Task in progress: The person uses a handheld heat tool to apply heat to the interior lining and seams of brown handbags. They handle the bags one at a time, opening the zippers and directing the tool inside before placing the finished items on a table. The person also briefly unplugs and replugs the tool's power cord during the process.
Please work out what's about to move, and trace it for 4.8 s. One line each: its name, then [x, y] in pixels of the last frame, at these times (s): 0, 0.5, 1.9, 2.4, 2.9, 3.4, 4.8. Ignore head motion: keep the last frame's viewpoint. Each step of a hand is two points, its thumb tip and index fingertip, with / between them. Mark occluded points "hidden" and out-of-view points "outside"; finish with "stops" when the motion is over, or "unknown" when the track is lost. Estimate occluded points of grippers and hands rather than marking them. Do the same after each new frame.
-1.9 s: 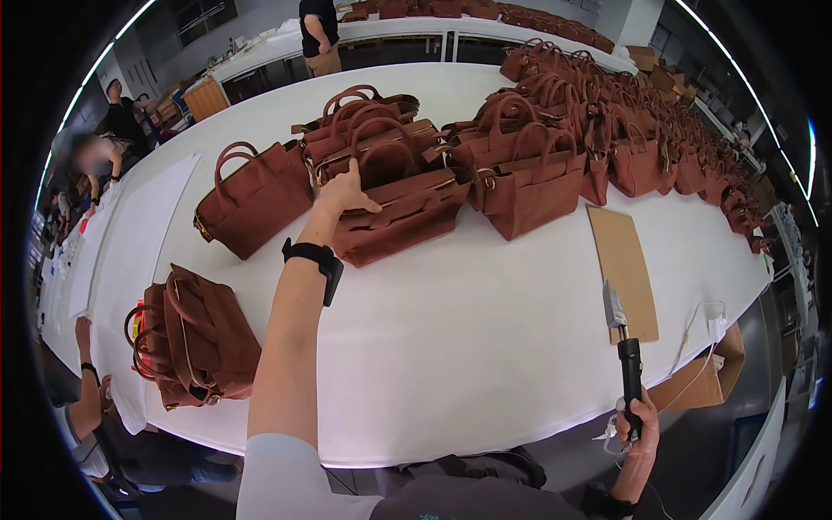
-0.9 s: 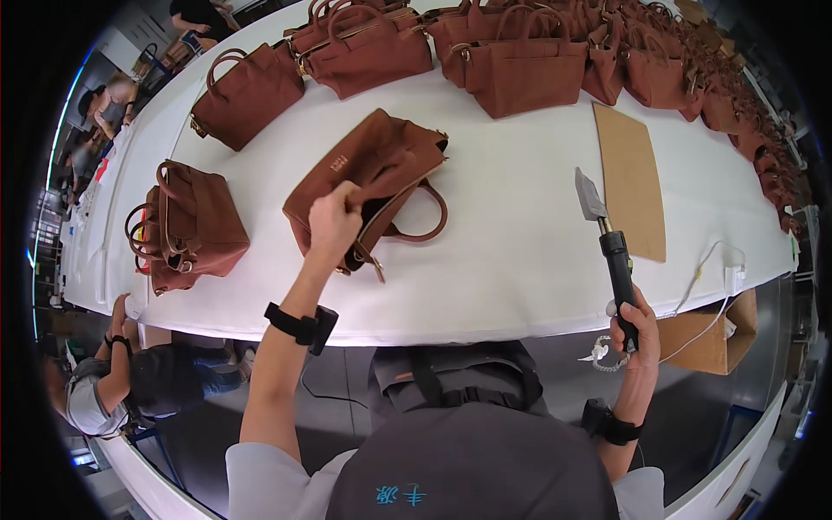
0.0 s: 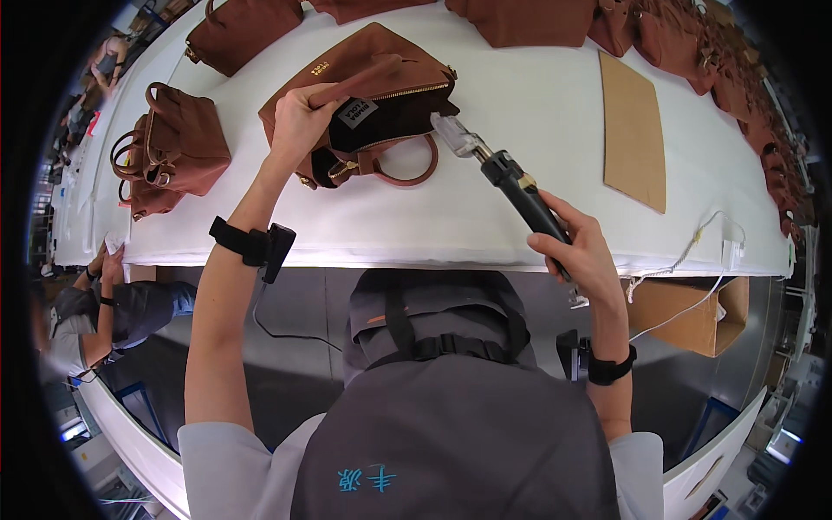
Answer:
black handheld heat tool: [510, 185] [450, 137] [405, 166] [388, 182] [420, 152] [581, 139] [595, 151]
brown handbag: [360, 101] [364, 103] [361, 108] [362, 107] [365, 108] [293, 75] [226, 113]
brown handbag: [370, 8] [370, 8] [370, 8] [370, 8] [370, 8] [370, 8] outside
left hand: [341, 97]/[344, 85] [350, 105]/[350, 92] [355, 110]/[353, 102] [353, 110]/[352, 98] [358, 108]/[355, 99] [217, 78]/[221, 80] outside
right hand: [531, 237]/[536, 197] [463, 170]/[463, 143] [437, 201]/[432, 161] [426, 220]/[419, 182] [452, 197]/[450, 160] [603, 204]/[591, 170] [604, 192]/[599, 179]

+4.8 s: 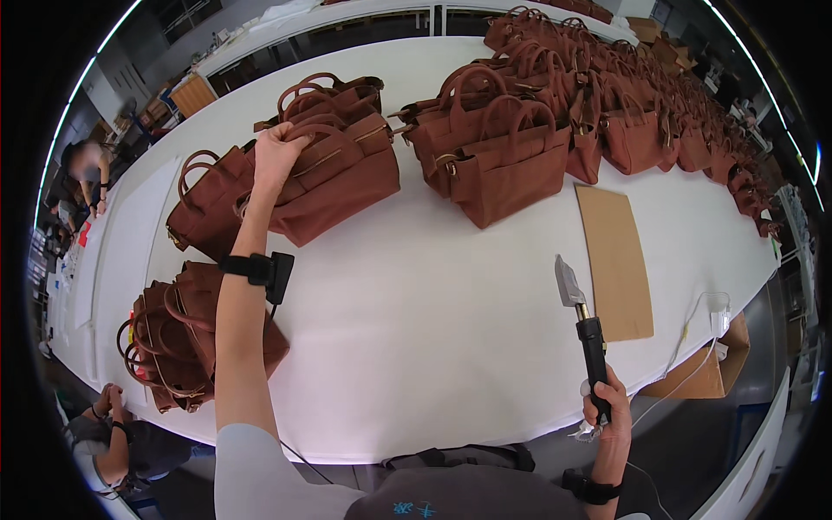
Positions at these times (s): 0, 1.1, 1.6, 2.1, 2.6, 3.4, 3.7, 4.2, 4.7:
black handheld heat tool: [590, 341] [601, 371] [579, 412] [626, 365] [605, 379] [533, 326] [516, 271] [551, 344] [539, 389]
brown handbag: [331, 178] [454, 376] [476, 370] [446, 331] [462, 331] [462, 354] [457, 368] [461, 358] [464, 367]
left hand: [313, 141]/[301, 148] [408, 328]/[417, 313] [416, 314]/[419, 302] [401, 346]/[413, 310] [380, 304]/[384, 288] [402, 333]/[409, 312] [409, 347]/[421, 318] [406, 334]/[405, 308] [409, 338]/[410, 319]
right hand: [601, 384]/[595, 361] [578, 423]/[581, 396] [585, 458]/[583, 437] [604, 417]/[605, 391] [589, 426]/[590, 403] [523, 390]/[518, 363] [504, 335]/[499, 308] [530, 400]/[529, 375] [552, 423]/[561, 393]

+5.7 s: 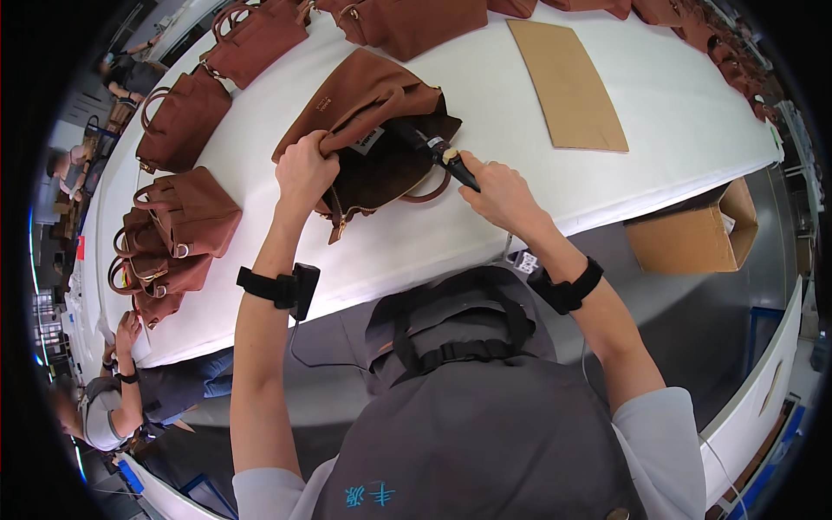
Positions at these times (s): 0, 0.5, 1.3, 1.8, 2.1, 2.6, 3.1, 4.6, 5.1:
black handheld heat tool: [442, 153] [427, 175] [426, 179] [427, 178] [434, 171] [558, 156] [703, 198] hidden hidden
brown handbag: [368, 134] [368, 132] [369, 135] [369, 135] [372, 134] [294, 112] [205, 153] [205, 141] [205, 141]
left hand: [329, 153]/[329, 134] [332, 155]/[332, 137] [333, 164]/[335, 147] [334, 163]/[336, 146] [336, 161]/[339, 144] [232, 146]/[232, 145] [188, 199]/[194, 199] [489, 230]/[493, 193] [480, 237]/[484, 196]
right hand: [472, 189]/[469, 161] [457, 208]/[453, 173] [452, 216]/[451, 182] [455, 213]/[454, 178] [463, 208]/[464, 182] [577, 212]/[563, 186] [685, 219]/[685, 208] unknown

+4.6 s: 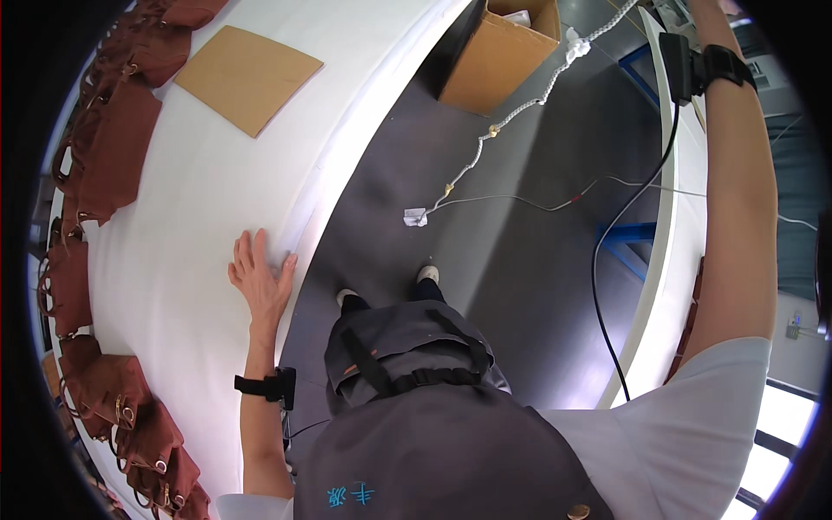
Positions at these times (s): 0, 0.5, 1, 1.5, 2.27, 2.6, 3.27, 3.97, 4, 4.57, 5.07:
black handheld heat tool: hidden hidden outside [568, 3] [524, 19] outside [670, 104] [635, 208] [634, 208] [610, 190] [632, 174]
white power strip: [415, 217] [415, 217] [415, 217] [415, 217] [415, 217] [415, 217] [415, 217] [436, 141] [433, 144] [416, 161] [461, 147]
left hand: [281, 260]/[255, 235] [287, 266]/[255, 241] [284, 276]/[245, 250] [296, 259]/[238, 246] [296, 262]/[237, 243] [306, 222]/[264, 206] [410, 149]/[412, 141] [411, 154]/[412, 147] [409, 157]/[410, 150] [397, 180]/[403, 156] [449, 151]/[427, 148]

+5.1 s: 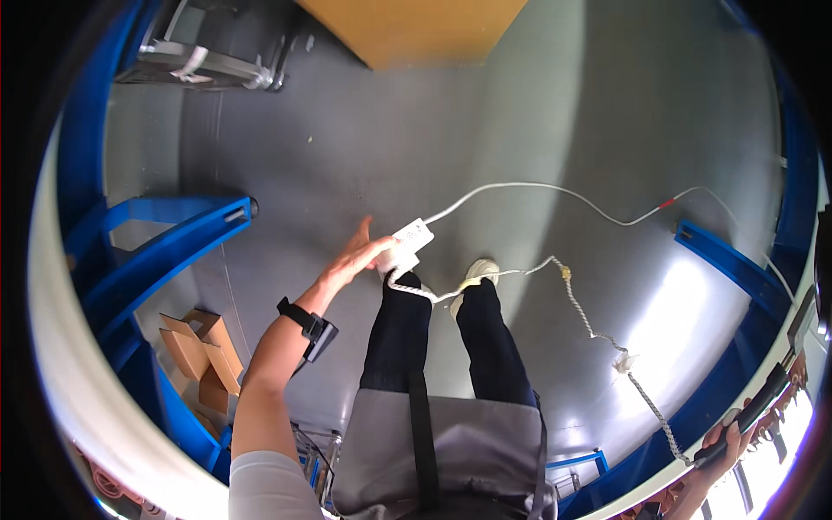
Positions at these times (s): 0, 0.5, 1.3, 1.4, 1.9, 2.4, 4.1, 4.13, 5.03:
black handheld heat tool: [761, 396] hidden hidden hidden hidden hidden hidden hidden [113, 450]

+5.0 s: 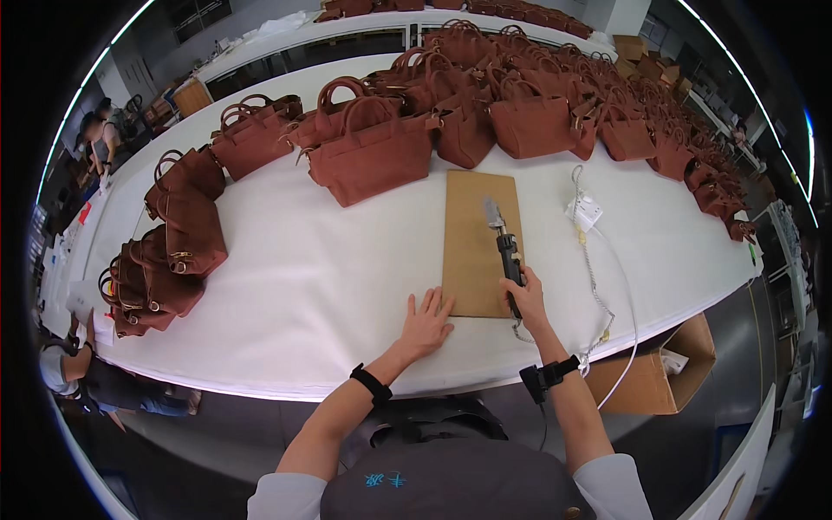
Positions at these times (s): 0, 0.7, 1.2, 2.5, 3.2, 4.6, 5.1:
black handheld heat tool: [507, 253] [499, 261] [506, 262] [484, 237] [477, 245] stops
brown handbag: [373, 160] [373, 160] [377, 158] [384, 209] [345, 227] [336, 248] [337, 246]
left hand: [451, 328]/[451, 297] [240, 186]/[233, 180] [358, 133]/[349, 120] [344, 225]/[342, 233] [303, 260]/[304, 259] [305, 242]/[307, 243] [313, 240]/[312, 243]
right hand: [505, 281]/[510, 271] [498, 285]/[503, 280] [504, 286]/[511, 281] [471, 238]/[485, 218] [370, 225]/[371, 220] [330, 233]/[333, 230] [280, 311]/[285, 308]

